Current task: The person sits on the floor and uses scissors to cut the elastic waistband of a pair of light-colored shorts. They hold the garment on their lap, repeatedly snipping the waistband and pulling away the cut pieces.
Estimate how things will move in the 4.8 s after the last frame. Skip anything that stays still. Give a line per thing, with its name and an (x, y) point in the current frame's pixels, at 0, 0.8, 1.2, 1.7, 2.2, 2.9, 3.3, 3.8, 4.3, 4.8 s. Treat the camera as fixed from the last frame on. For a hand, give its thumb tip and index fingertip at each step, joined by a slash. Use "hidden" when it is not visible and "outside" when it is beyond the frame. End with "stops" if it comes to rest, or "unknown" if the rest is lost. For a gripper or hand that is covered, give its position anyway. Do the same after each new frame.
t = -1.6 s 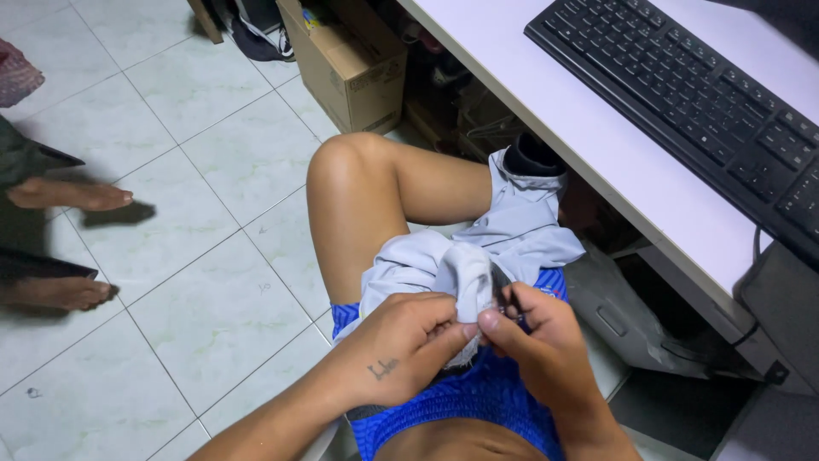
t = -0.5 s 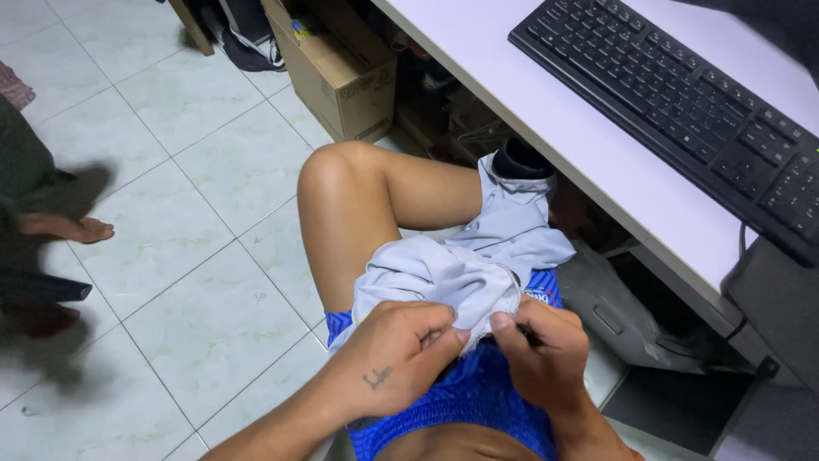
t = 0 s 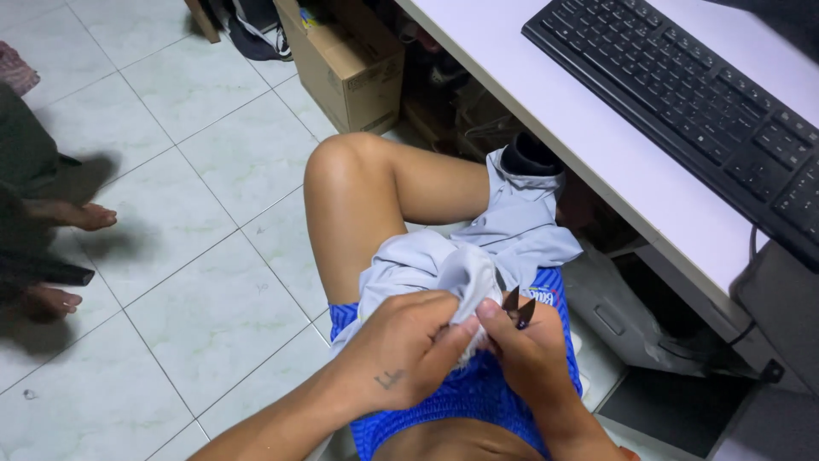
small black thread snips: (518, 311) (531, 339) (525, 339) (541, 340) (550, 339) (527, 337) (543, 317) (505, 304) (547, 291) (496, 309)
left hand: (476, 322)/(433, 343) (494, 326)/(439, 351) (466, 324)/(444, 348) (488, 348)/(461, 350) (448, 330)/(449, 346) (446, 306)/(454, 320) (468, 335)/(468, 340) (461, 302)/(443, 342) (455, 295)/(425, 343) (471, 317)/(477, 341)
right hand: (485, 303)/(495, 339) (496, 321)/(507, 342) (504, 316)/(520, 348) (505, 320)/(534, 358) (510, 324)/(539, 358) (484, 322)/(491, 351) (498, 306)/(506, 343) (462, 303)/(474, 314) (503, 281)/(531, 312) (464, 296)/(469, 329)

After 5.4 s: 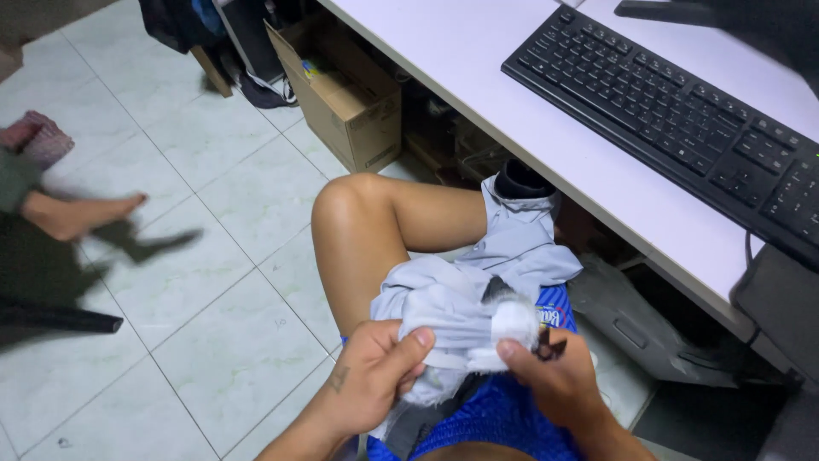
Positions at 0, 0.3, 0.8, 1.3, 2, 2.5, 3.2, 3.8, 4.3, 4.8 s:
small black thread snips: (549, 347) (504, 339) (504, 337) (553, 322) (547, 347) (505, 350) (573, 334) (505, 348) (555, 363) (507, 351)
left hand: (426, 332)/(411, 375) (464, 338)/(480, 375) (476, 362)/(484, 381) (459, 337)/(430, 376) (435, 335)/(417, 374) (483, 357)/(485, 349) (453, 331)/(417, 359) (475, 335)/(459, 367) (432, 344)/(408, 389) (473, 345)/(454, 375)
right hand: (502, 347)/(539, 376) (474, 345)/(478, 375) (466, 328)/(479, 360) (496, 331)/(506, 329) (500, 345)/(506, 356) (469, 353)/(481, 360) (522, 323)/(548, 372) (468, 338)/(494, 370) (507, 360)/(540, 389) (486, 360)/(481, 371)

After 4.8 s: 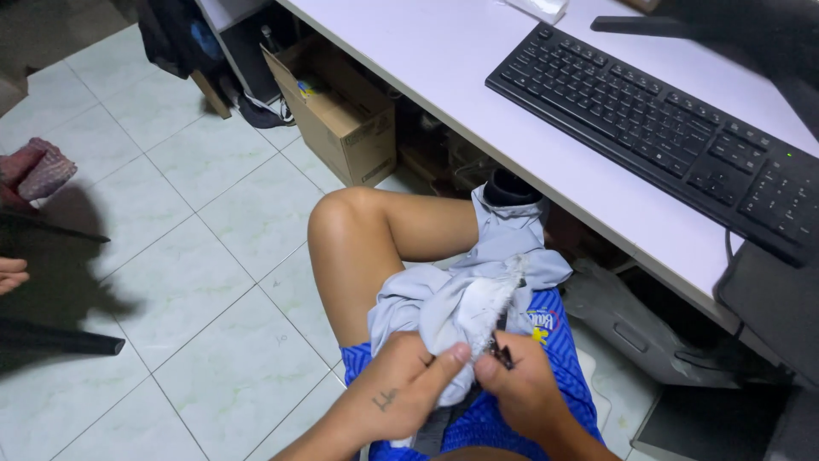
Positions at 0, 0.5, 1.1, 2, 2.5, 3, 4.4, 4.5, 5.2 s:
small black thread snips: (500, 353) (506, 354) (534, 359) (512, 340) (512, 350) (501, 365) (492, 362) (497, 362) (546, 377)
left hand: (465, 347)/(448, 378) (463, 359)/(458, 388) (439, 356)/(409, 395) (474, 370)/(431, 379) (447, 357)/(406, 388) (475, 360)/(417, 379) (482, 364)/(475, 318) (479, 366)/(478, 390) (440, 390)/(401, 421)
right hand: (479, 363)/(476, 375) (467, 343)/(488, 388) (492, 347)/(498, 384) (466, 337)/(481, 359) (476, 340)/(520, 368) (465, 353)/(505, 376) (457, 349)/(479, 389) (457, 348)/(479, 391) (501, 363)/(535, 394)

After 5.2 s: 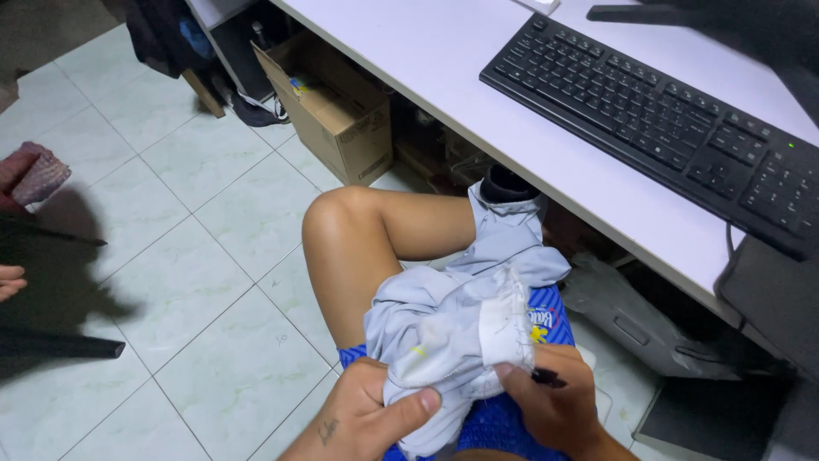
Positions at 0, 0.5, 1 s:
small black thread snips: (546, 376) (501, 361) (529, 380)
left hand: (438, 394)/(399, 426) (457, 377)/(467, 395) (454, 381)/(471, 365)
right hand: (500, 363)/(536, 395) (462, 359)/(459, 364) (482, 376)/(466, 352)

